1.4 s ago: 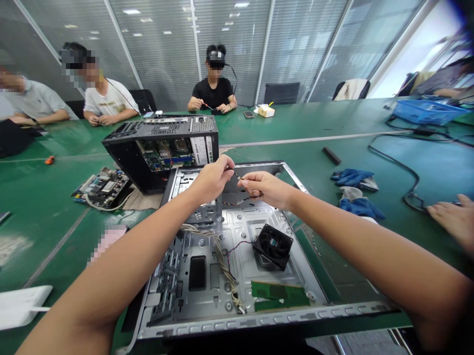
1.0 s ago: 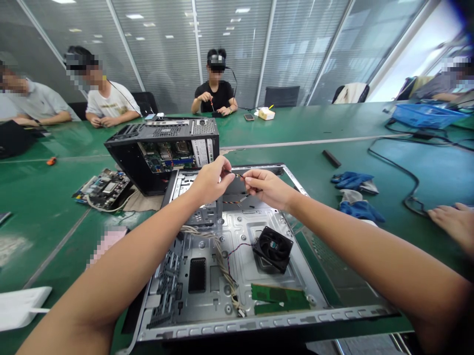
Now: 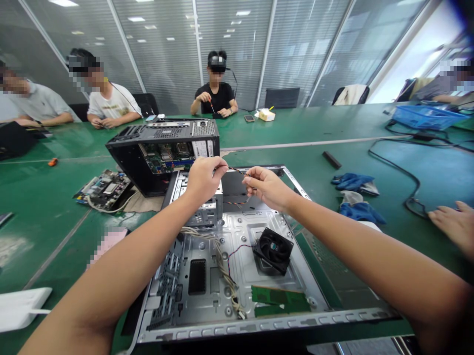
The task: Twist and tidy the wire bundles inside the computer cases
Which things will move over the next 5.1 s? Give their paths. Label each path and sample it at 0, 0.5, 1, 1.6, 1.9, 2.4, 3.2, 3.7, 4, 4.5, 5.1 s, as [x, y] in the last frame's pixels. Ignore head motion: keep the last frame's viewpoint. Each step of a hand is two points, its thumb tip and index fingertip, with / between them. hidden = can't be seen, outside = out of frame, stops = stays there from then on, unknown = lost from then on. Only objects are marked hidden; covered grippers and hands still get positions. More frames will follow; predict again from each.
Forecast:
thin red and black twisted wire: [238, 172] [240, 172] [239, 176] [240, 188] stops
left hand: [226, 168]/[226, 172] [224, 168]/[226, 171] [232, 176]/[232, 179] [237, 188]/[238, 191] [236, 188]/[238, 194] [236, 191]/[238, 192] [235, 190]/[234, 194] [235, 189]/[235, 189] [237, 188]/[235, 189] stops
right hand: [243, 181]/[248, 177] [245, 175]/[249, 180] [243, 178]/[246, 185] [240, 187]/[247, 199] stops

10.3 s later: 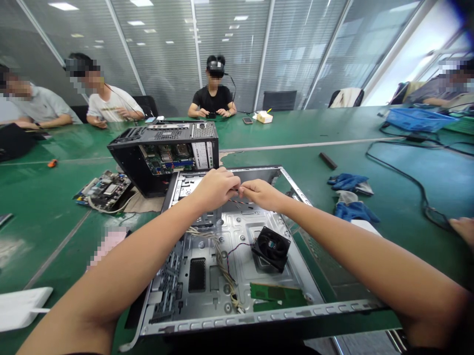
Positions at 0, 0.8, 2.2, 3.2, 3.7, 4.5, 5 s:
left hand: [235, 191]/[235, 192] [233, 191]/[231, 191] [233, 189]/[231, 192] [233, 188]/[231, 191] [231, 187]/[230, 189] [230, 193]/[230, 195] [245, 194]/[240, 195]
right hand: [240, 190]/[243, 200] [241, 194]/[242, 200] [242, 196]/[243, 201] [241, 195]/[241, 200] [244, 194]/[243, 195] [244, 190]/[247, 188] [237, 180]/[241, 193]

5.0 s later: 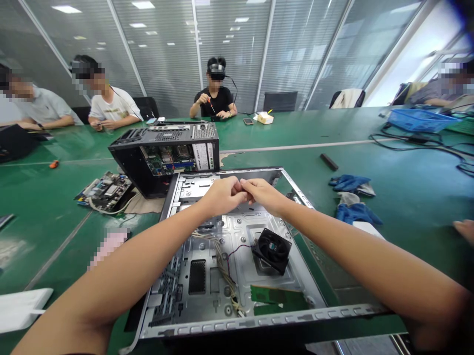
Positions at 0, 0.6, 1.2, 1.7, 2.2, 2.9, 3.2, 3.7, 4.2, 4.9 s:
left hand: [245, 195]/[241, 196] [236, 188]/[241, 189] [236, 187]/[236, 189] [236, 191]/[236, 192] [235, 195]/[236, 197] [240, 196]/[243, 195] [241, 194]/[244, 193] [240, 193]/[239, 194] [239, 192]/[238, 195] [242, 197]/[240, 199]
right hand: [238, 181]/[242, 194] [241, 192]/[246, 201] [245, 189]/[246, 196] [246, 189]/[245, 197] [246, 194]/[245, 200] [242, 196]/[247, 206] [244, 194]/[247, 203] [244, 190]/[247, 199] [246, 192]/[246, 201] [244, 196]/[247, 203]

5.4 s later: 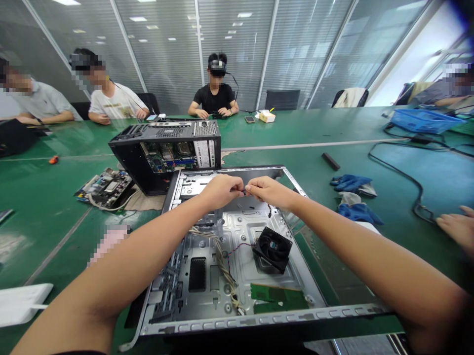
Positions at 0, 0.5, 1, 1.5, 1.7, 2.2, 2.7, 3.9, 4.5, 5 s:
right hand: [246, 189]/[249, 197] [248, 187]/[249, 193] [249, 180]/[253, 192] [248, 187]/[251, 194] [249, 188]/[252, 194] [247, 187]/[253, 192] stops

